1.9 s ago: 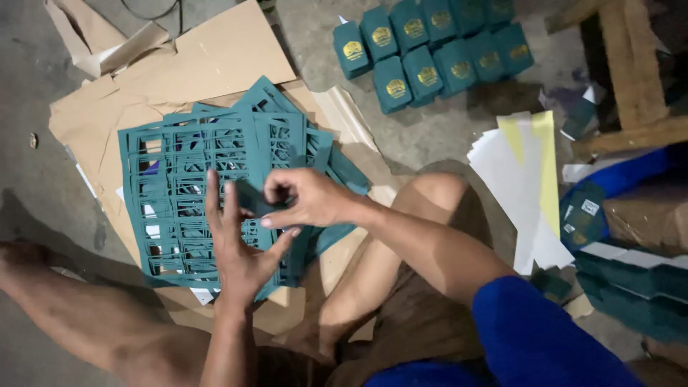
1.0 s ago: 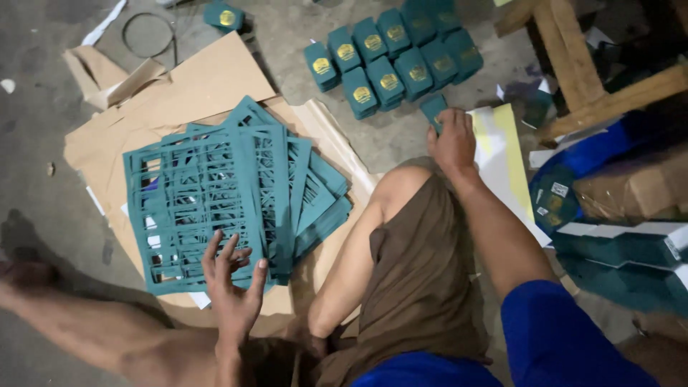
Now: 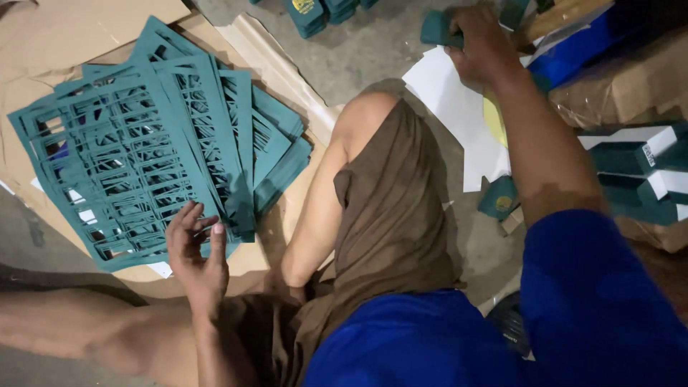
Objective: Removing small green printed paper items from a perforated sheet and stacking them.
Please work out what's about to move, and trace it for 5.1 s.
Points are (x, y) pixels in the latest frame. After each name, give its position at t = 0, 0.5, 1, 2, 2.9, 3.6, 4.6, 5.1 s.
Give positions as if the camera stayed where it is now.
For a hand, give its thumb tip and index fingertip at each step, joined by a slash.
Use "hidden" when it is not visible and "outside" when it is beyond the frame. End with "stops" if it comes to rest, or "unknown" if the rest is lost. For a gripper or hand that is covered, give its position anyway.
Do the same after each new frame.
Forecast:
small bundle of green cards: (439, 29) (450, 43) outside (381, 23) stops
stack of punched-out green sheet frames: (145, 156) (145, 156) (145, 156) (165, 139) (157, 131) (167, 124) (159, 146) (176, 135)
left hand: (219, 226)/(202, 207) (221, 223)/(206, 205) (224, 224)/(208, 207) (46, 207)/(34, 208) (64, 193)/(52, 197) (74, 190)/(45, 179) (39, 162)/outside (166, 210)/(139, 223)
right hand: (448, 51)/(456, 32) (459, 67)/(466, 47) (443, 26)/(464, 8) (233, 111)/(234, 101) (247, 92)/(251, 67) (242, 61)/(249, 20) (283, 101)/(276, 88) (254, 96)/(257, 72)

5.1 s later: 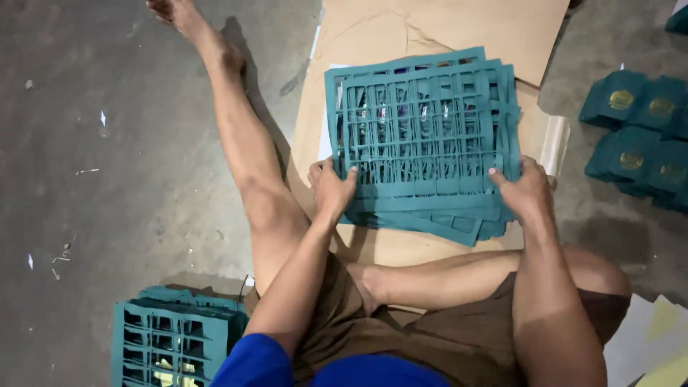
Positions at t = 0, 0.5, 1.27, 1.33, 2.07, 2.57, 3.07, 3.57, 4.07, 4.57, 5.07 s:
stack of punched-out green sheet frames: (421, 142) (420, 141) (464, 140) (469, 129) (188, 341) (183, 382) (190, 354) (200, 320) stops
purple printed sheet: hidden hidden (412, 121) (412, 121) (412, 121) (412, 121) (412, 121) (412, 121) (422, 111) (433, 116) (494, 20)
left hand: (354, 169)/(330, 157) (358, 166)/(332, 158) (404, 195)/(398, 169) (404, 196)/(398, 167) outside outside unknown
right hand: (492, 171)/(510, 159) (493, 165)/(497, 158) (527, 169)/(534, 167) (536, 172)/(543, 168) unknown

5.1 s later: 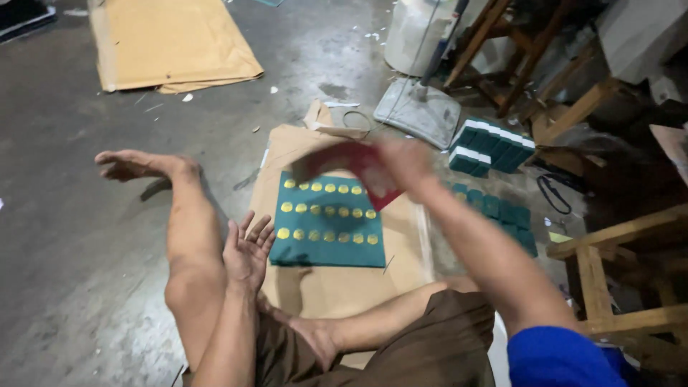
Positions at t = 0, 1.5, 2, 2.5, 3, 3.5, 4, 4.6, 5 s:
stack of green sheets with gold emblems: (328, 219) (328, 219) (328, 219) (328, 219) (313, 217) (311, 211) (312, 202) (320, 197) (323, 197)
left hand: (232, 223)/(253, 213) (246, 209)/(256, 204) (252, 222)/(256, 215) (262, 241)/(260, 235) (257, 197)/(239, 196) (248, 195)/(244, 205) (338, 175)/(337, 168) (341, 177)/(339, 179) (340, 178)/(337, 180)
right hand: (390, 158)/(389, 152) outside unknown

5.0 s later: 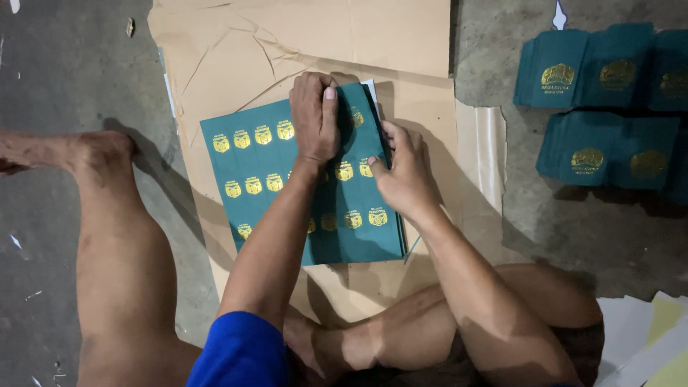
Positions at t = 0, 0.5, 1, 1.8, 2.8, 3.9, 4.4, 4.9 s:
stack of green sheets with gold emblems: (302, 177) (291, 187) (281, 197) (287, 200) (292, 206) (296, 210) (306, 205) (305, 205)
left hand: (331, 90)/(331, 88) (330, 89)/(335, 81) (322, 95)/(325, 96) (315, 99)/(319, 105) (321, 92)/(330, 101) unknown
right hand: (371, 159)/(387, 122) (362, 137)/(368, 112) (355, 105)/(339, 108) (360, 113)/(349, 122) (345, 120)/(346, 130) (353, 119)/(337, 124) (356, 137)/(351, 141) (357, 141)/(352, 143)

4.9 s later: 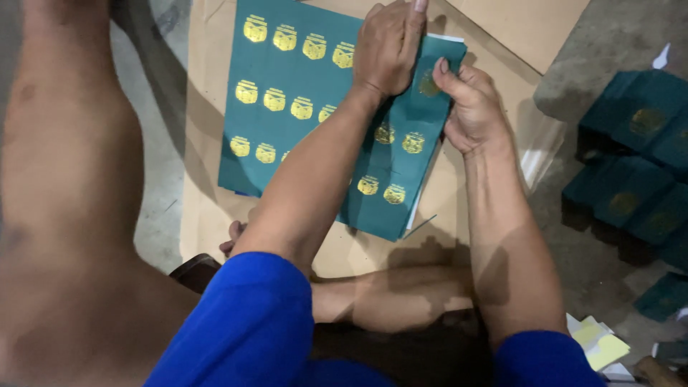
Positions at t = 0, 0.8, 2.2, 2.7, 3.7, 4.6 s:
stack of green sheets with gold emblems: (337, 116) (334, 102) (328, 98) (354, 102) stops
small bundle of green cards with QR code: hidden hidden (434, 65) (439, 63) (439, 99) (461, 76)
left hand: (419, 3)/(415, 30) (446, 32)/(427, 20) (442, 81)/(437, 61) (436, 87)/(435, 50) (446, 122)/(391, 50) (456, 129)/(395, 57)
right hand: (441, 64)/(429, 64) (461, 40)/(440, 38) (460, 32)/(458, 30) (439, 80)/(453, 17) (431, 95)/(437, 80) (449, 82)/(451, 71)

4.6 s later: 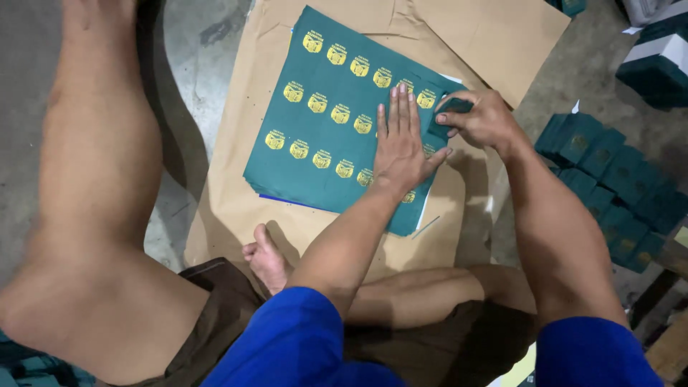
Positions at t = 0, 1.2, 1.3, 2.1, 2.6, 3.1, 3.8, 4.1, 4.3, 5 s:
small bundle of green cards with QR code: (448, 116) (391, 238) (375, 248) (371, 254) (375, 256) (379, 248) (376, 262) (388, 249) (382, 246) (374, 245)
left hand: (449, 152)/(408, 93) (398, 230)/(393, 221) (385, 234)/(369, 214) (357, 226)/(362, 231) (359, 228)/(383, 260) (364, 225)/(385, 247) (363, 236)/(374, 241) (367, 237)/(385, 227) (365, 219)/(363, 207) (363, 220)/(368, 213)
right hand: (440, 119)/(440, 112) (397, 249)/(411, 231) (385, 260)/(398, 239) (389, 258)/(384, 250) (415, 246)/(399, 250) (410, 260)/(399, 255) (407, 253)/(379, 252) (393, 259)/(389, 239) (390, 260)/(401, 242) (380, 259)/(389, 242)

